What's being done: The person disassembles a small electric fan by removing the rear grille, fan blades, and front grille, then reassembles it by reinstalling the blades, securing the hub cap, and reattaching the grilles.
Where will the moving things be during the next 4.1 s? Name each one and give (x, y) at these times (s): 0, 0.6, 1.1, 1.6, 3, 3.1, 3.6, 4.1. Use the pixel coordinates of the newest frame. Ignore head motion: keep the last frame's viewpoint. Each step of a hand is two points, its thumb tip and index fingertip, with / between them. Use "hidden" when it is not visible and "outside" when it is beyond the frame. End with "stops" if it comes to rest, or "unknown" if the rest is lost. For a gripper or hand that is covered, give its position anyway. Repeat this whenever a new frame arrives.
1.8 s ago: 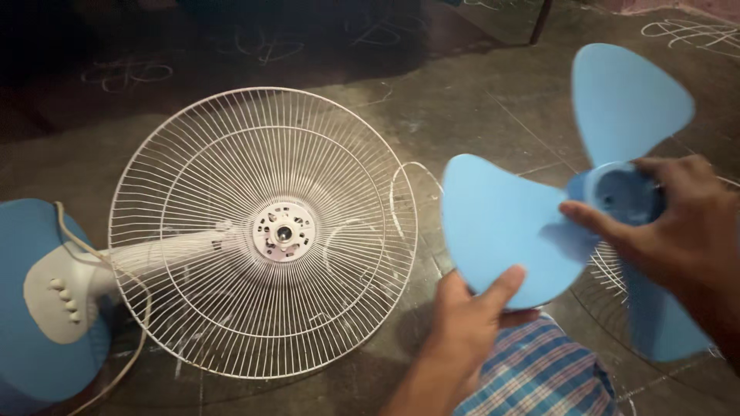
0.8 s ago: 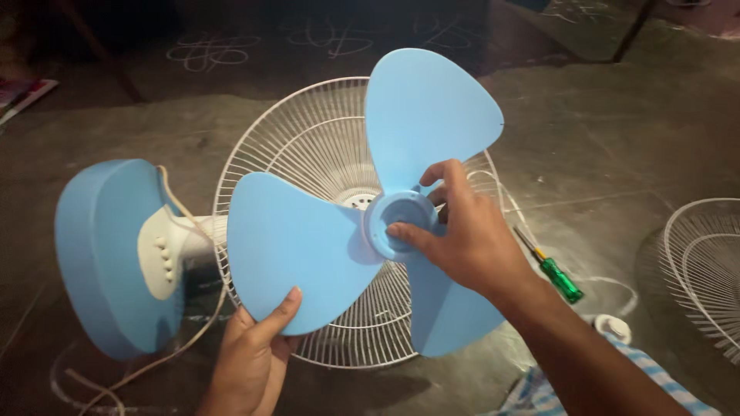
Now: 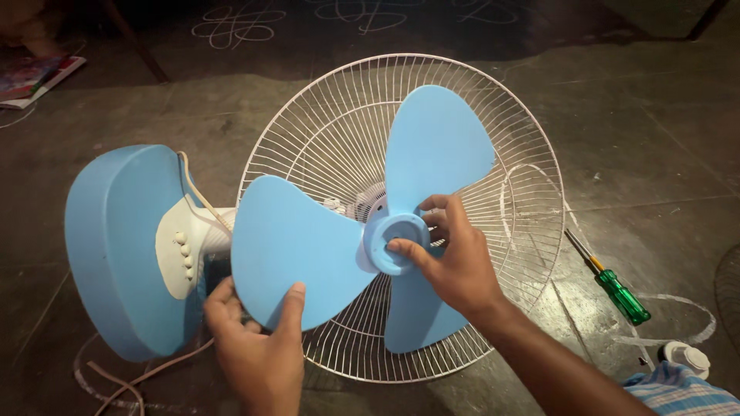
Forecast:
left hand: (298, 285)/(237, 272) (301, 290)/(242, 273) (309, 294)/(256, 289) (316, 296)/(263, 298) (398, 236)/(377, 232) (396, 233)/(376, 229) (388, 233)/(372, 229) (390, 235)/(374, 232)

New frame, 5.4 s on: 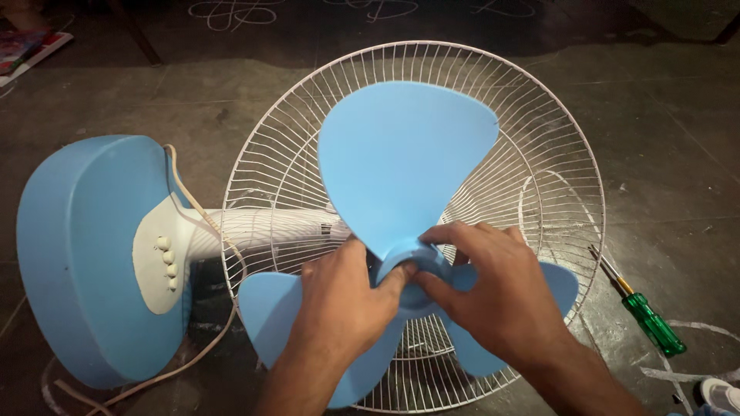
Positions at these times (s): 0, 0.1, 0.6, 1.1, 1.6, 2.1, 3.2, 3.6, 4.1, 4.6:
blue three-blade fan propeller: (413, 277) (415, 273) (412, 270) (410, 267) (410, 262) (409, 261) (418, 266) (414, 264) (408, 253) (409, 246)
left hand: (410, 270)/(391, 255) (411, 264)/(392, 244) (407, 261)/(386, 238) (409, 261)/(380, 233) (406, 264)/(383, 234) (409, 256)/(380, 225) (418, 258)/(391, 237) (418, 255)/(377, 228) (403, 250)/(357, 220) (272, 316)/(232, 329)
right hand: (419, 285)/(423, 239) (417, 279)/(427, 239) (413, 278)/(421, 236) (420, 279)/(422, 233) (426, 260)/(435, 223) (529, 194)/(579, 160) (561, 186)/(531, 226) (593, 161)/(563, 192) (405, 269)/(405, 239) (390, 278)/(401, 222)

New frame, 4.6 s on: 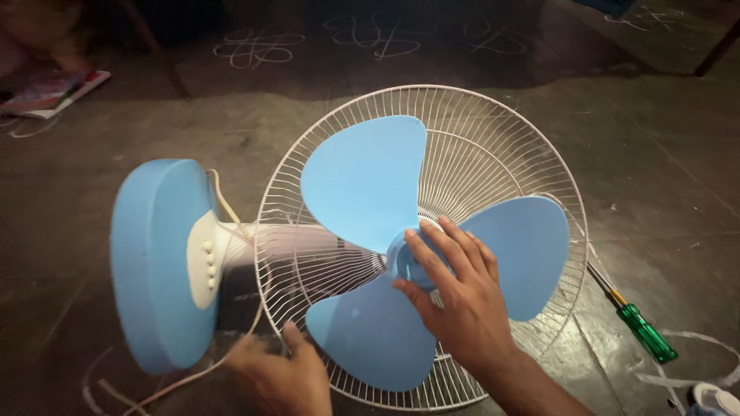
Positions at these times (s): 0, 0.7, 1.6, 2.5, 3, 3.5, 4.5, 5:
blue three-blade fan propeller: (416, 259) (426, 272) (424, 262) stops
white round hub cap: (717, 400) (717, 400) (717, 400) (717, 400) (717, 400) (710, 400) (718, 326) (582, 322)
blue and white fan body with rear grille: (407, 246) (407, 262) (407, 253) stops
left hand: (291, 326)/(254, 338) (310, 361)/(299, 339) (312, 377)/(257, 361) (574, 322)/(572, 302) (642, 295)/(656, 315) (663, 324)/(681, 372) (691, 328)/(683, 312) (555, 340)/(544, 304)
right hand: (400, 288)/(410, 237) (413, 311)/(414, 261) (469, 335)/(475, 286) outside/(714, 335) outside outside/(704, 395) outside/(729, 321) (624, 332)/(594, 299)

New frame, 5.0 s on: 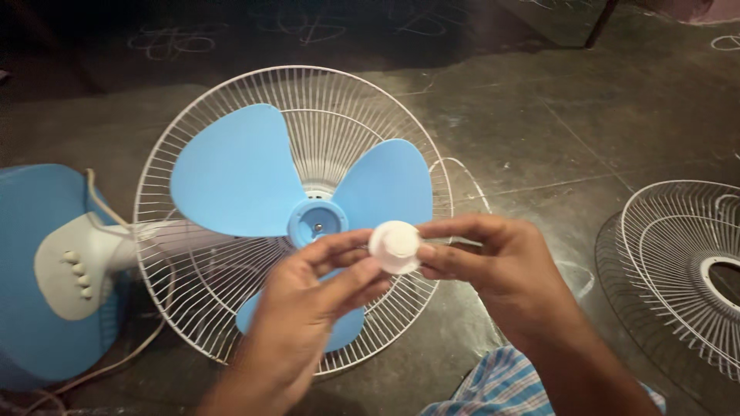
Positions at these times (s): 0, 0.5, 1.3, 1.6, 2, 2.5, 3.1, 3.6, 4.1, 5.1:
white round hub cap: (395, 246) (291, 243) (279, 233) (278, 230) (284, 228) (314, 236) (318, 233) (305, 233) stops
left hand: (371, 262)/(378, 239) (246, 264)/(263, 233) (269, 244)/(267, 229) (279, 255)/(268, 222) (291, 259)/(274, 221) (321, 261)/(305, 232) (327, 253)/(309, 229) (321, 255)/(303, 225) (318, 248)/(299, 228) (319, 241)/(299, 222)
right hand: (429, 250)/(418, 230) (316, 241)/(313, 223) (284, 253)/(273, 216) (285, 251)/(273, 221) (296, 248)/(284, 219) (330, 249)/(332, 202) (331, 242)/(332, 204) (324, 248)/(321, 210) (374, 209)/(367, 193) (359, 263)/(366, 261)

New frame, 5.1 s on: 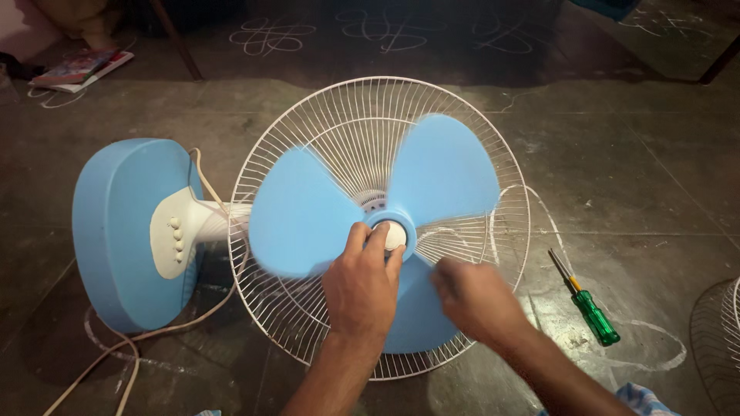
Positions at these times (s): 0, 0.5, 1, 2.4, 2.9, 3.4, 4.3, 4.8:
right hand: (434, 279)/(439, 278) (431, 263)/(444, 217) (441, 256)/(450, 190) (414, 279)/(431, 232) (395, 330)/(390, 300) (407, 338)/(427, 299) (383, 349)/(388, 308) (408, 317)/(426, 286)

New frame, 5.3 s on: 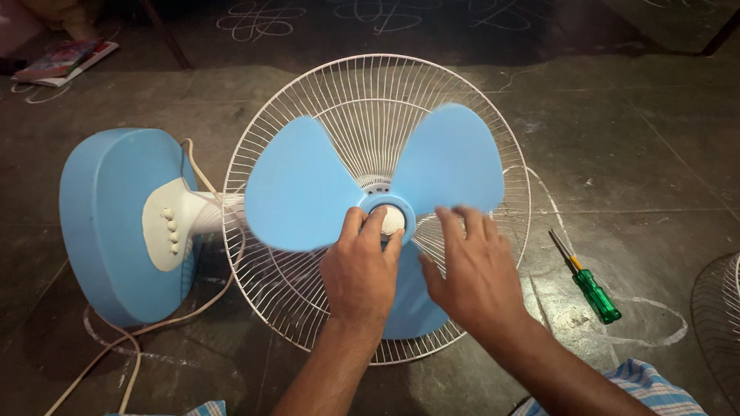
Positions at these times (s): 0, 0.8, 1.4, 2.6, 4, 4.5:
left hand: (401, 233)/(380, 212) (400, 233)/(380, 212) (403, 232)/(383, 211) (401, 231)/(381, 209) (396, 238)/(387, 226) (399, 236)/(388, 224)
right hand: (422, 257)/(443, 207) (415, 305)/(438, 241) (421, 270)/(432, 191) (399, 321)/(425, 283) (436, 239)/(442, 196) (427, 241)/(425, 206)

